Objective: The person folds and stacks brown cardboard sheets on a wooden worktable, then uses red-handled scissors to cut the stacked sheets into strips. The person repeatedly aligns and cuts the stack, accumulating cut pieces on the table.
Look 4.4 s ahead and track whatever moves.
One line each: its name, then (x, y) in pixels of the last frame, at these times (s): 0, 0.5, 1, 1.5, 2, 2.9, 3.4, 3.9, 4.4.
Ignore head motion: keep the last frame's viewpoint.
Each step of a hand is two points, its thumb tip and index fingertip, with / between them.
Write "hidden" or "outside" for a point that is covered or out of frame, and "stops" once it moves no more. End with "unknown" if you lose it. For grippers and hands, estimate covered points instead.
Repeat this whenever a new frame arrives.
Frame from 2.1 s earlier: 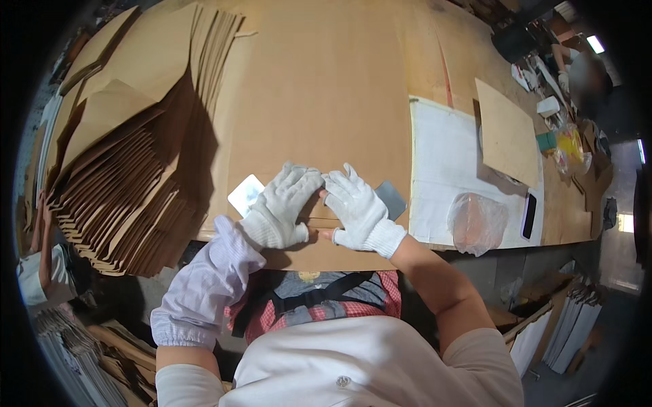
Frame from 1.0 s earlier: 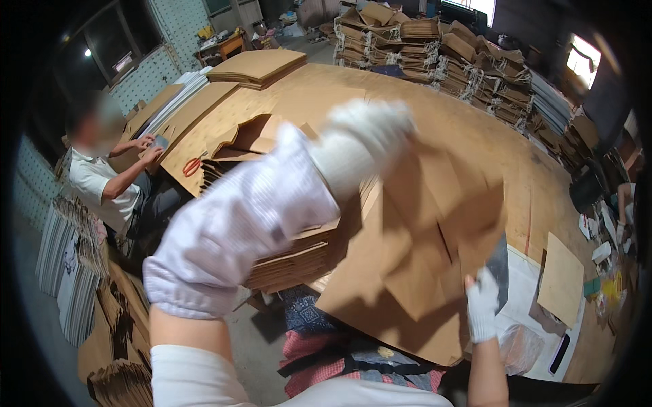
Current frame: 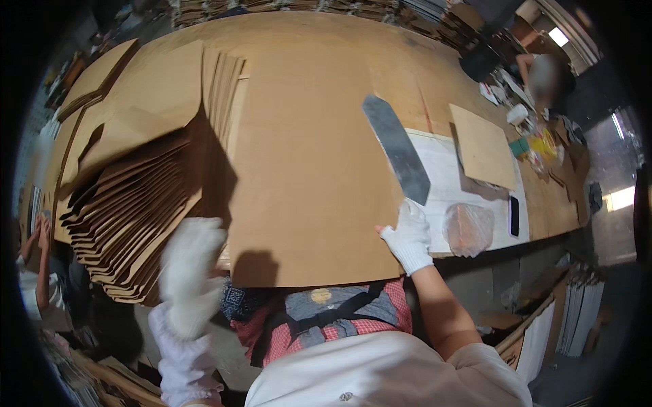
brown paper bag: (314, 163) (334, 166) (329, 155) (328, 143) (325, 143) (331, 141) (338, 133) (349, 143) (343, 158)
left hand: (222, 261)/(219, 232) (283, 233)/(284, 205) (247, 241)/(256, 230) (262, 206)/(253, 217) (261, 201)/(252, 214) (301, 214)/(291, 173) (321, 220)/(314, 176) (308, 196)/(315, 182) (364, 259)/(364, 253)
right hand: (378, 228)/(401, 209) (416, 216)/(415, 210) (410, 222)/(409, 219) (412, 217)/(418, 212) (417, 209)/(426, 191) (384, 216)/(397, 185) (357, 240)/(366, 197) (396, 265)/(397, 231) (439, 215)/(408, 197)

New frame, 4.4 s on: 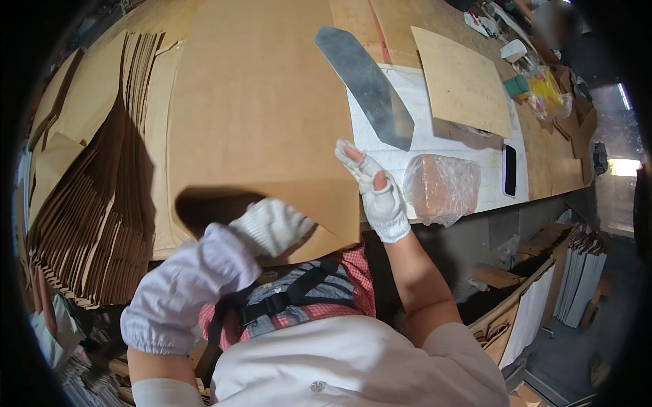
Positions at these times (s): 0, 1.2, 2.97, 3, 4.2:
pointed metal template plate: (366, 86) (366, 86) (366, 86) (366, 86) (248, 192)
brown paper bag: (263, 112) (254, 128) (250, 115) (250, 117) (262, 102)
left hand: (302, 229)/(305, 220) (140, 195)/(155, 169) (226, 219)/(201, 184) (228, 220)/(203, 184) (217, 230)/(195, 196)
right hand: (383, 173)/(345, 148) (316, 211)/(316, 170) (227, 147)/(233, 132) (227, 148)/(234, 133) (306, 153)/(314, 149)

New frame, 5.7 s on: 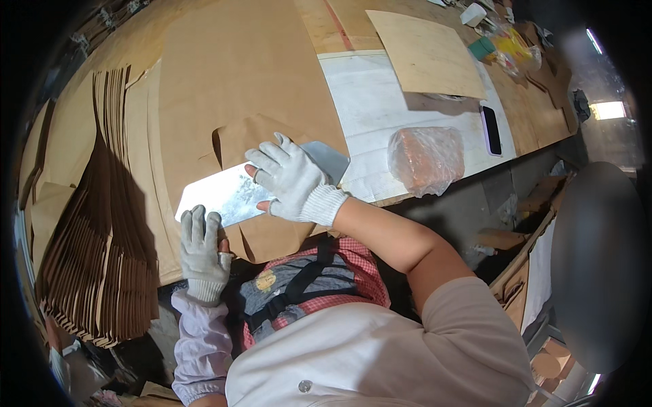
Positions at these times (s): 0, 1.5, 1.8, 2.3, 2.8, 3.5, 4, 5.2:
pointed metal template plate: (259, 186) hidden hidden (252, 192) (403, 69) (439, 67) stops
brown paper bag: (244, 112) (235, 104) (229, 117) (231, 102) (242, 92) (233, 105) (225, 113) (227, 101)
left hand: (220, 247)/(213, 214) (215, 182)/(213, 161) (242, 233)/(237, 189) (176, 212)/(174, 196) (188, 217)/(182, 209) (179, 224)/(181, 221) (179, 229)/(179, 226) (207, 242)/(201, 233)
right hand: (264, 204)/(256, 168) (300, 158)/(304, 134) (298, 202)/(287, 169) (313, 156)/(319, 149) (453, 103)/(452, 101) (340, 178)/(350, 161) (338, 144)/(325, 142) (364, 146)/(361, 147)

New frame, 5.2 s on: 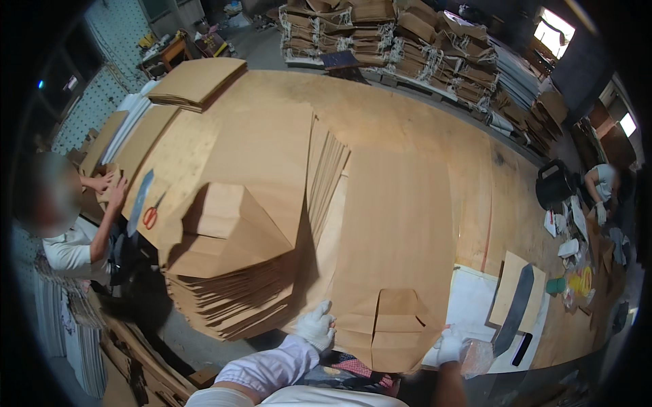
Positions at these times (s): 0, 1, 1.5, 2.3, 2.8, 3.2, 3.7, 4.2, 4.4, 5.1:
brown paper bag: (395, 249) (228, 121) (219, 191) (232, 190) (246, 201) (257, 209) (263, 217) hidden hidden hidden
stack of folded brown paper bags: (250, 234) (250, 234) (250, 234) (249, 218) (259, 221) (261, 234) (268, 237) (278, 210) (281, 216) (280, 204)
left hand: (332, 328)/(332, 321) (218, 272)/(212, 246) (203, 275)/(192, 251) (191, 198)/(179, 197) (206, 222)/(196, 226) (212, 224)/(206, 224) (206, 239)/(203, 234) (192, 243)/(190, 246) (197, 245)/(196, 244) (201, 238)/(197, 240)
right hand: (446, 329)/(444, 329) (176, 172)/(179, 170) (225, 235)/(234, 227) (273, 244)/(282, 236) (281, 236)/(311, 226) (281, 267)/(316, 260) (296, 256)/(326, 252) (318, 258)/(317, 265) (324, 248)/(320, 261) (320, 244)/(318, 254)

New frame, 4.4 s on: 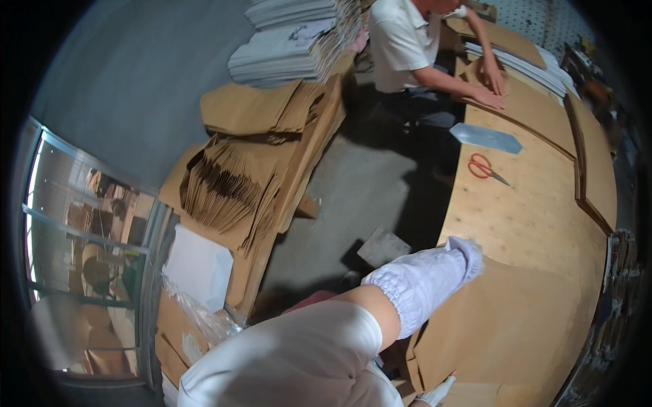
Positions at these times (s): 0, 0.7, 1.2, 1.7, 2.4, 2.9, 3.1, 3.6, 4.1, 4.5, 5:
stack of folded brown paper bags: (489, 331) (499, 325) (496, 327) (478, 317) (459, 335) (481, 292) (480, 292) (475, 289) (433, 301) (438, 300) (439, 295)
left hand: (474, 269)/(473, 258) (479, 265)/(473, 247) (479, 264)/(474, 255) (469, 246)/(468, 231) (405, 245)/(415, 228) (404, 310)/(400, 276) (415, 320)/(417, 303) (414, 278)/(411, 279) (352, 291)/(351, 299) (380, 279)/(377, 283) (428, 288)/(422, 288)
right hand: (456, 373)/(445, 362) (461, 369)/(452, 360) (461, 373)/(452, 361) (454, 358)/(449, 355) (425, 370)/(421, 356) (422, 305)/(407, 301) (509, 309)/(531, 303) (513, 269)/(521, 263) (490, 294)/(496, 281) (489, 294)/(495, 280) (494, 298)/(499, 280)

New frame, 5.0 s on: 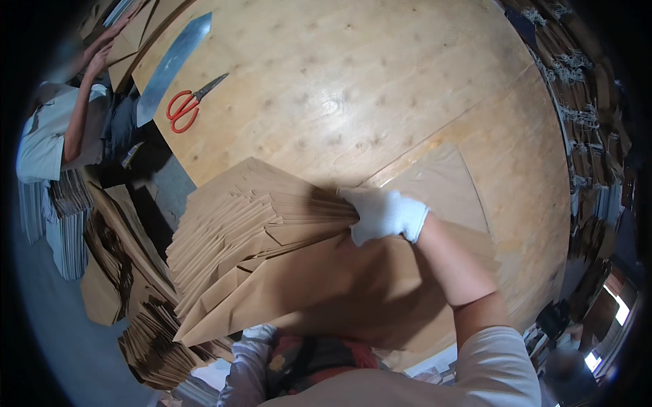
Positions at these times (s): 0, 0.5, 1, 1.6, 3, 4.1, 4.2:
stack of folded brown paper bags: (311, 265) (295, 263) (331, 230) (122, 389) (165, 350) (147, 381) (145, 385)
left hand: (301, 257)/(301, 256) (290, 273)/(285, 269) (291, 322)/(288, 301) outside/(154, 399) (187, 368)/(196, 361) (182, 395)/(184, 388) (180, 397)/(182, 390)
right hand: (351, 242)/(345, 190) (357, 230)/(342, 189) (415, 184)/(419, 155) (51, 325)/(40, 301) (145, 324)/(148, 311) (116, 331)/(126, 334) (115, 332)/(125, 336)

